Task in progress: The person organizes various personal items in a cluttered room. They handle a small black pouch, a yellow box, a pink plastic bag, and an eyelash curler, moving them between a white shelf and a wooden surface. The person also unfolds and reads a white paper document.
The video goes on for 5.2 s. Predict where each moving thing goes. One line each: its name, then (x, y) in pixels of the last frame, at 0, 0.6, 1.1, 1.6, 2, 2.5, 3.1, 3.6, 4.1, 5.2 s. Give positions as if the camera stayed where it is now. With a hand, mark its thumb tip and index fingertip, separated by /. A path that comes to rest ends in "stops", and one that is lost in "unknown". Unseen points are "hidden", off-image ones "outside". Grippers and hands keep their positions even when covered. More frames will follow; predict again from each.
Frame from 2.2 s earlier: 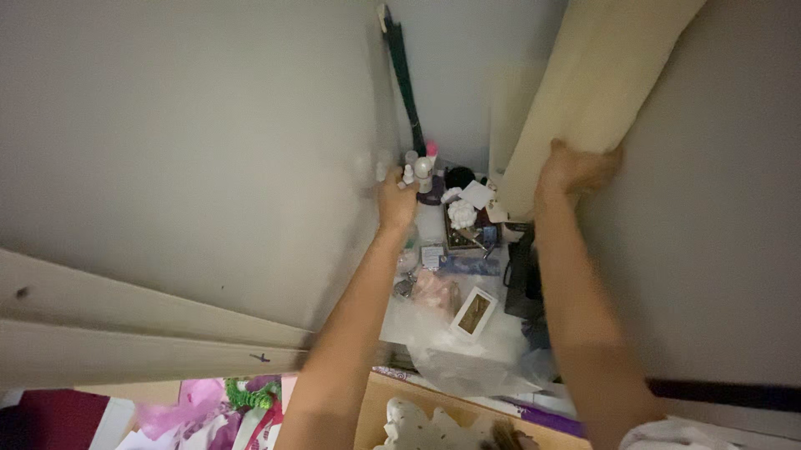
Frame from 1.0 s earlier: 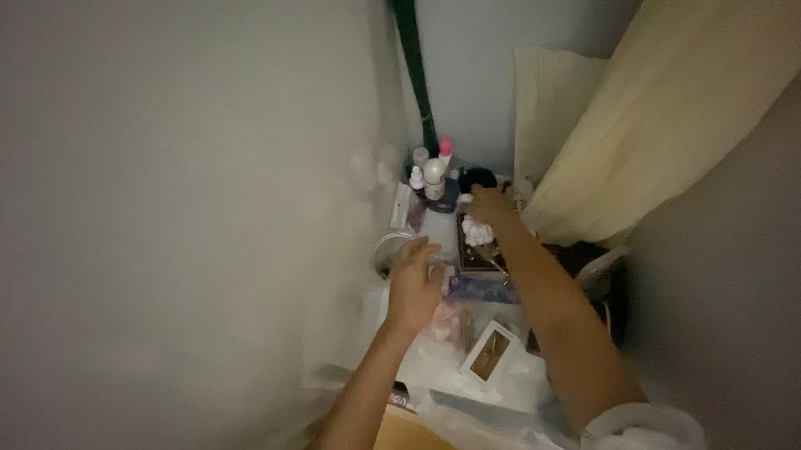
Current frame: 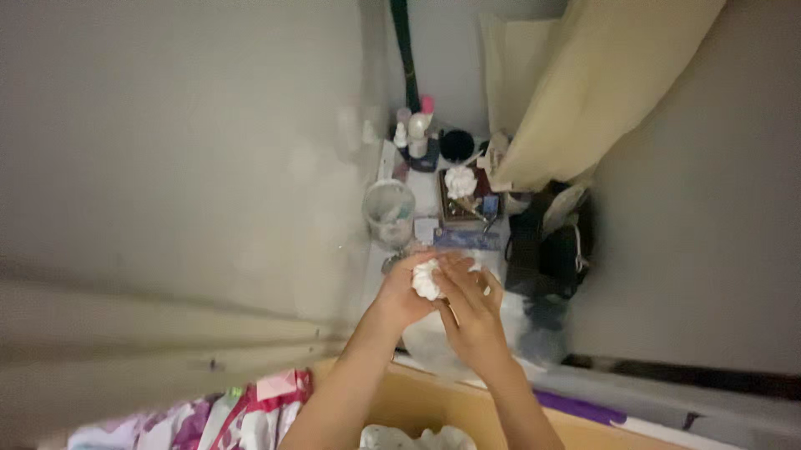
white flower-shaped ornament: (428, 279) outside outside (402, 394) stops
white printed paper document: hidden hidden hidden hidden (421, 286) (402, 373) (439, 399) (430, 424) (441, 418) (422, 441)
left hand: (432, 252)/(458, 255) (381, 406)/(416, 427) (398, 427)/(413, 423) (400, 340)/(402, 340) (394, 345)/(400, 335) (387, 364)/(401, 359) (422, 443)/(421, 436) (431, 448)/(438, 418) (417, 417)/(428, 402) (369, 412)/(381, 404)
right hand: (440, 307)/(438, 276) outside/(418, 423) outside/(412, 445) (399, 405)/(409, 375) (445, 313)/(441, 288) (426, 422)/(411, 397) (431, 430)/(433, 412) (435, 440)/(433, 437) (471, 431)/(469, 427) outside

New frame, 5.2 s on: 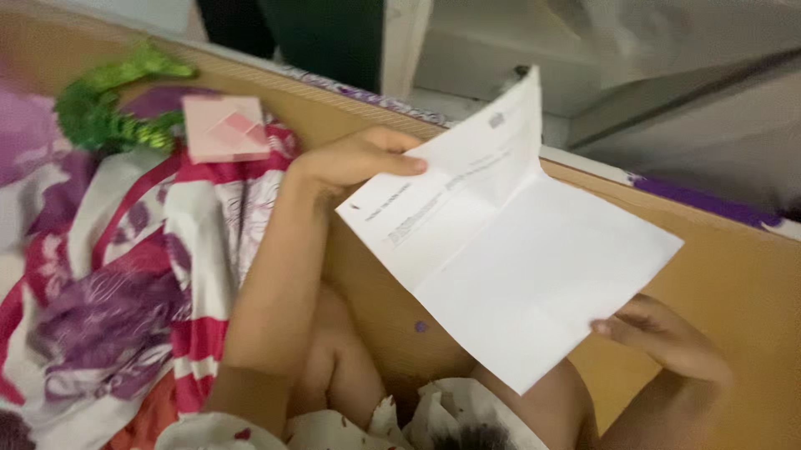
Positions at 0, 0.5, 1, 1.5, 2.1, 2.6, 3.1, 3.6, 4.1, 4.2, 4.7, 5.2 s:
white printed paper document: (494, 238) (471, 247) (467, 250) (467, 252) (461, 252) (461, 224) (467, 223) (475, 211) (495, 249) (495, 244) (495, 221) (491, 225)
left hand: (422, 169)/(437, 168) (429, 164)/(434, 171) (422, 160)/(422, 160) (426, 157)/(434, 174) (418, 156)/(431, 171) (431, 183)/(443, 183) (440, 177)/(449, 175) (426, 187)/(453, 148) (423, 178)/(451, 128) (422, 177)/(451, 118) (417, 180)/(441, 112) (422, 184)/(449, 99)
right hand: (595, 321)/(587, 321) (575, 322)/(559, 319) (549, 316)/(537, 315) (551, 301)/(533, 296) (550, 298)/(528, 289) (590, 224)/(573, 192) (574, 222)/(553, 213) (529, 280)/(536, 234) (547, 266)/(584, 195) (550, 261)/(589, 189) (550, 253)/(594, 182) (540, 254)/(595, 182)

